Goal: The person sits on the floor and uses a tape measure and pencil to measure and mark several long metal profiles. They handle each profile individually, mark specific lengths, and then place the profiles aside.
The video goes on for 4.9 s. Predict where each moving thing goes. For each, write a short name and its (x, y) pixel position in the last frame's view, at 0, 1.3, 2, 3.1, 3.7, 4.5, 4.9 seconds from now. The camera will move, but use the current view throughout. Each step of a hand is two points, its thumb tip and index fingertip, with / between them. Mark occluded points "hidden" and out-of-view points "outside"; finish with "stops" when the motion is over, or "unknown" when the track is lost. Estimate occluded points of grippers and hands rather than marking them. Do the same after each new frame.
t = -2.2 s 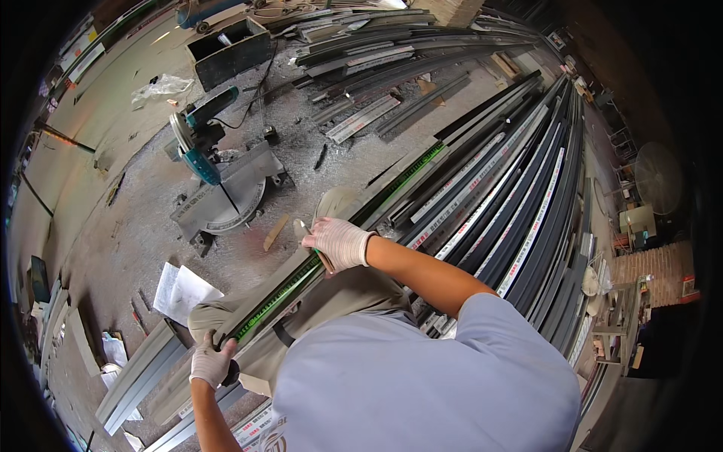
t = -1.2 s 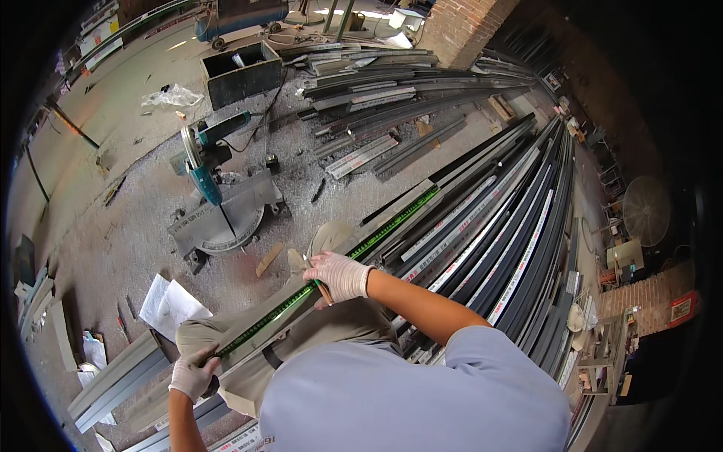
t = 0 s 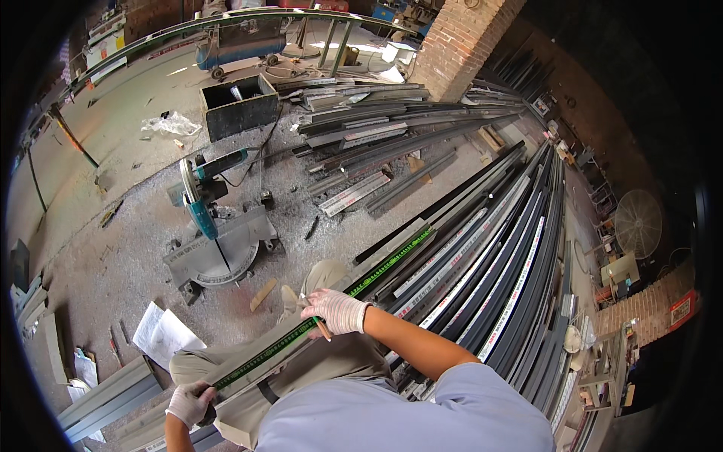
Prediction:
long grey-beige metal profile: (282, 329) (289, 329) (289, 327) (270, 346) (255, 361) (250, 372) (248, 372)
tape measure with green blade and black case: (294, 332) (296, 338) (295, 337) (284, 347) (275, 362) (269, 376) (267, 377)
green and copper pencil: (322, 328) (328, 334) (335, 339) (337, 334) (322, 323) (275, 342) (272, 342)
left hand: (212, 392)/(212, 394) (214, 396)/(194, 377) (212, 394)/(198, 378) (213, 391)/(193, 378) (222, 400)/(195, 385) (227, 410)/(195, 386) (228, 411)/(194, 387)
right hand: (313, 338)/(307, 315) (313, 337)/(312, 322) (317, 332)/(319, 328) (325, 331)/(322, 326) (297, 330)/(288, 324) (260, 359)/(261, 358) (262, 362)/(263, 360)

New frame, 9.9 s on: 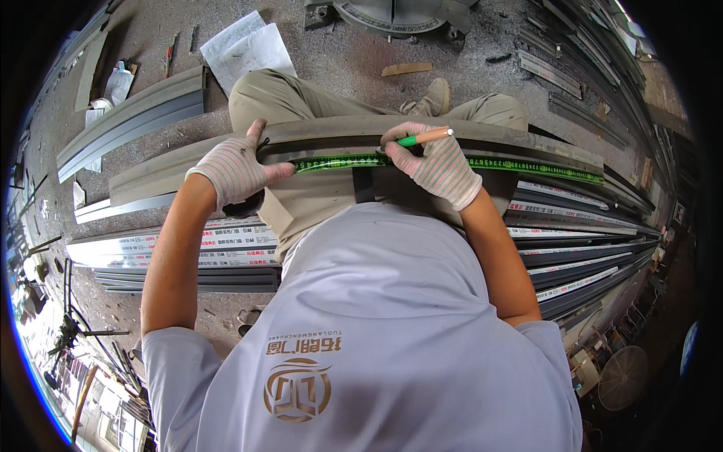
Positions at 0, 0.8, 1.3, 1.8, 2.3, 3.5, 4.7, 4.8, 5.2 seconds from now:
long grey-beige metal profile: (356, 140) (356, 142) (385, 140) (394, 154) (395, 150) (356, 151) stops
tape measure with green blade and black case: (366, 160) (366, 161) (381, 150) (393, 133) (391, 128) (367, 130) (355, 132) stops
green and copper pencil: (423, 138) (443, 145) (429, 174) (439, 135) (437, 126) (470, 124) (408, 95) stops
left hand: (289, 174)/(253, 120) (284, 175)/(255, 122) (273, 164)/(255, 128) (272, 149)/(258, 125) (272, 139)/(257, 129) (273, 139)/(255, 136) stops
right hand: (387, 149)/(387, 143) (406, 141)/(402, 128) (417, 168)/(415, 141) (419, 127)/(427, 117) (416, 128)/(422, 112) (449, 119)/(452, 108) (373, 110)/(372, 112) stops

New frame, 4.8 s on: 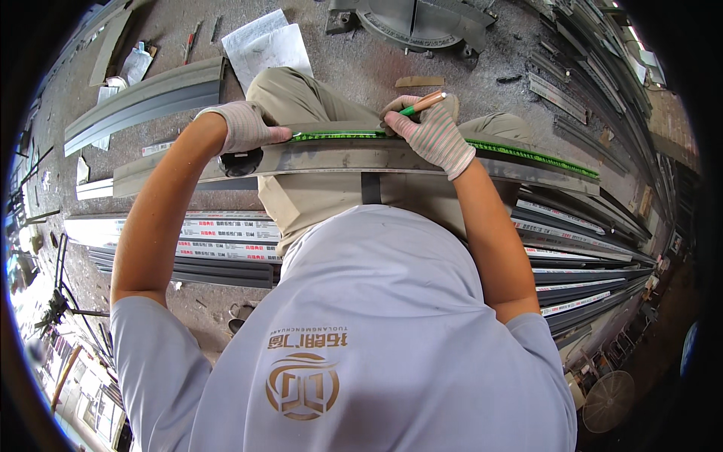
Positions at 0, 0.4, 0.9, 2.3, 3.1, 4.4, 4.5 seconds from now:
tape measure with green blade and black case: (367, 134) (368, 135) (367, 134) (368, 134) (369, 132) (368, 117) (368, 118)
green and copper pencil: (419, 105) (417, 105) (417, 104) (416, 105) (438, 102) (442, 127) (440, 133)
left hand: (288, 138)/(269, 132) (288, 137)/(270, 132) (286, 137)/(270, 132) (288, 135)/(271, 131) (286, 132)/(265, 128) (294, 119)/(264, 116) (292, 120)/(265, 117)
right hand: (385, 117)/(384, 118) (383, 117)/(383, 118) (383, 116)/(383, 116) (383, 116)/(383, 116) (401, 102)/(400, 101) (405, 126)/(398, 127) (405, 133)/(398, 135)

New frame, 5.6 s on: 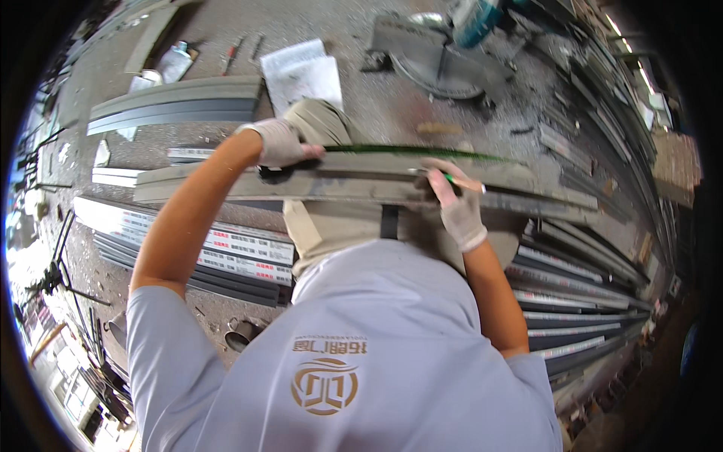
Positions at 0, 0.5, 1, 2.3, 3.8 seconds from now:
long grey-beige metal profile: (378, 181) (354, 176) (350, 172) (393, 175) (355, 169)
tape measure with green blade and black case: (384, 149) (352, 148) (334, 144) (411, 130) (444, 118)
green and copper pencil: (456, 181) (505, 184) (493, 177) (477, 188) (488, 183)
left hand: (320, 154)/(297, 151) (319, 157)/(301, 152) (300, 151)/(285, 150) (306, 131)/(297, 141) (435, 198)/(434, 221)
right hand: (432, 173)/(426, 164) (489, 172)/(501, 153) (470, 199)/(485, 155) (458, 209)/(473, 165) (475, 203)/(478, 165)

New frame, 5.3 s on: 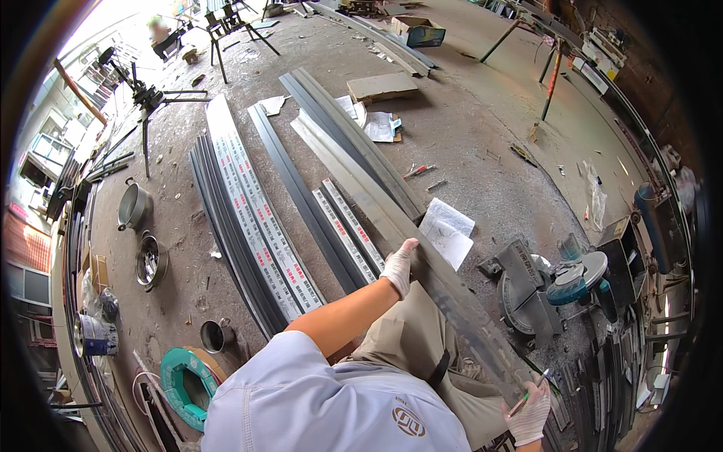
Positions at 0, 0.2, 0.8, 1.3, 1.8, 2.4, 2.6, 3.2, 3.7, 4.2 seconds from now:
long grey-beige metal profile: (427, 266) (424, 263) (387, 233) (366, 180) (350, 157) (347, 167) stops
green and copper pencil: (523, 400) (513, 394) (457, 341) (439, 294) (478, 376) (503, 440) (503, 441) (510, 436) stops
left hand: (414, 239)/(407, 248) (404, 227)/(399, 238) (371, 191)/(361, 211) (403, 230)/(388, 237) (367, 194)/(362, 200) (368, 201)/(355, 206) (367, 202)/(347, 203) (368, 233)/(334, 222) (333, 247)/(322, 257) (332, 253)/(305, 254)
right hand: (504, 405)/(526, 384) (497, 402)/(518, 377) (444, 346)/(461, 322) (423, 292)/(444, 273) (504, 431)/(513, 435) (500, 430)/(510, 431) (501, 430)/(511, 432) (505, 428)/(516, 428) stops

